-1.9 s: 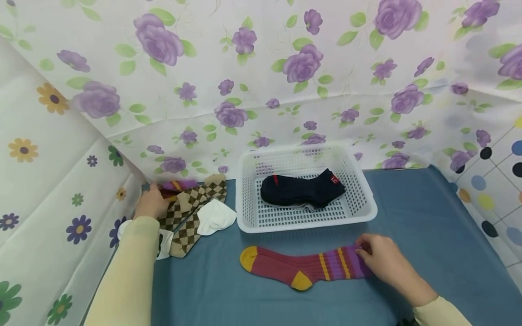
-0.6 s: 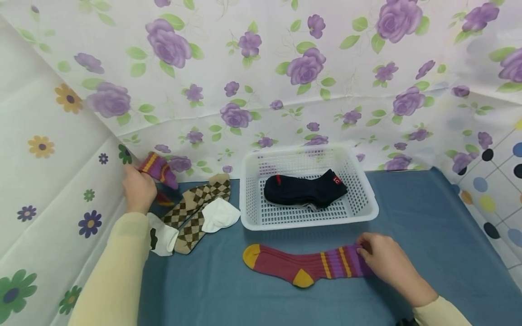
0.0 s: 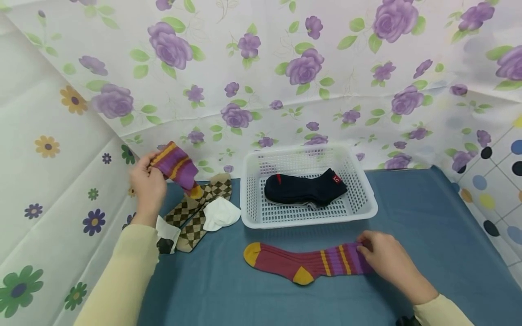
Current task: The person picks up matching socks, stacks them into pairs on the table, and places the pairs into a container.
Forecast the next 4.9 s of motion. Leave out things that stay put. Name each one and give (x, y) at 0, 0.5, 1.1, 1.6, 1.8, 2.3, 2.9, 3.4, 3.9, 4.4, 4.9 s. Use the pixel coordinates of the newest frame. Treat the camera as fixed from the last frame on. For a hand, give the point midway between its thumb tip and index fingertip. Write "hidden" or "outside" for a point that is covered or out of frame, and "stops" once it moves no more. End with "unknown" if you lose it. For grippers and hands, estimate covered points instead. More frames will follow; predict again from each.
maroon sock with purple striped cuff: (177, 168) (229, 198) (299, 239) (308, 224) (305, 222) (306, 229) (303, 237) (310, 221) (315, 236) (300, 240) (297, 248)
left hand: (158, 156) (214, 177) (289, 222) (296, 224) (292, 222) (297, 228) (293, 211) (299, 217) (290, 212) (291, 222) (299, 236)
right hand: (351, 244) (347, 241) (311, 243) (318, 228) (327, 216) (329, 213) (305, 237) (310, 222) (308, 226) (313, 236) (299, 228)

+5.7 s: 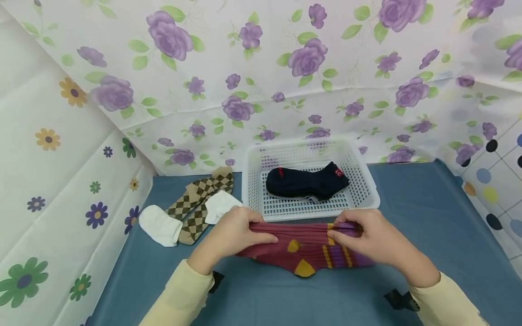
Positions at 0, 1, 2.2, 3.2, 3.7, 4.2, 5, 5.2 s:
maroon sock with purple striped cuff: (297, 236) (307, 255) stops
left hand: (263, 237) (249, 241) (250, 240) (264, 242) (261, 243) (261, 238) (256, 238) (257, 242)
right hand: (329, 230) (345, 246) (345, 245) (336, 254) (339, 252) (342, 247) (351, 243) (350, 243)

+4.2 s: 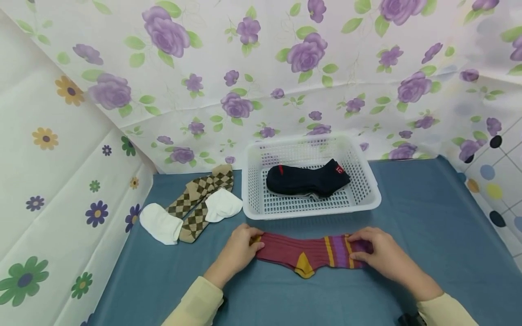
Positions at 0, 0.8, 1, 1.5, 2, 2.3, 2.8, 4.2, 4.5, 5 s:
maroon sock with purple striped cuff: (307, 252) (308, 252) (308, 252) (308, 253) (309, 253) (308, 242) (308, 233) (306, 168) (306, 173) (305, 178)
maroon sock with purple striped cuff: hidden hidden hidden hidden (309, 260) (308, 249) (306, 239) (305, 174) (306, 179) (305, 183)
left hand: (261, 236) (257, 236) (257, 239) (257, 243) (259, 238) (253, 231) (247, 220) (255, 156) (257, 159) (258, 162)
right hand: (343, 245) (352, 241) (351, 240) (351, 245) (355, 244) (356, 235) (358, 225) (348, 161) (345, 163) (337, 164)

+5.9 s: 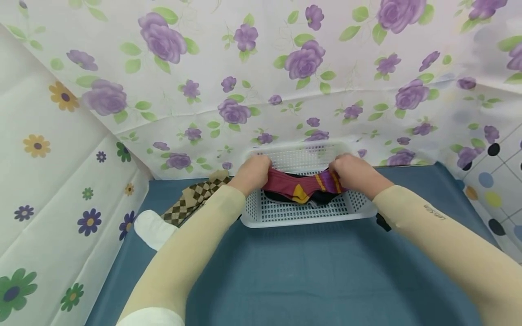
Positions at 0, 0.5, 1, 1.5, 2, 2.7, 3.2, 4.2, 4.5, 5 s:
white ankle sock: (218, 220) (218, 220) (218, 220) (218, 220) (218, 220) (218, 220) (224, 214) (241, 233) (270, 262) (301, 262)
left hand: (263, 172) (262, 180) (264, 177) (263, 173) (244, 214) (247, 239) (232, 211) (236, 235) (261, 256) (297, 249)
right hand: (331, 177) (331, 178) (330, 177) (337, 179) (359, 216) (351, 240) (339, 242) (325, 251) (319, 253) (302, 252)

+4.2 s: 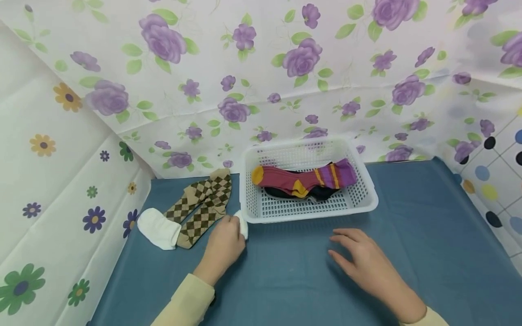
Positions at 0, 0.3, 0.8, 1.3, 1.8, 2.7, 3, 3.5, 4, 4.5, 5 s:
white ankle sock: (241, 224) (270, 245) (299, 243) (312, 244) (308, 243) (306, 260) (309, 259) (309, 244) (307, 257) (304, 258) (301, 259)
left hand: (237, 231) (262, 251) (297, 243) (307, 244) (315, 244) (301, 238) (296, 234) (278, 226) (274, 241) (273, 244) (286, 253)
right hand: (324, 245) (318, 247) (302, 246) (305, 241) (305, 238) (304, 252) (303, 251) (321, 233) (319, 243) (319, 239) (309, 255)

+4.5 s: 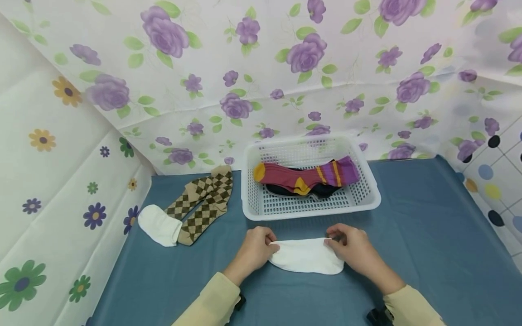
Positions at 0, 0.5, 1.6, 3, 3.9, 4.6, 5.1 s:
white ankle sock: (159, 225) (159, 225) (159, 225) (159, 217) (154, 213) (224, 208) (292, 244)
left hand: (275, 241) (287, 250) (281, 254) (173, 210) (161, 217) (214, 204) (288, 233)
right hand: (321, 236) (311, 253) (325, 250) (337, 238) (338, 238) (332, 236) (322, 234)

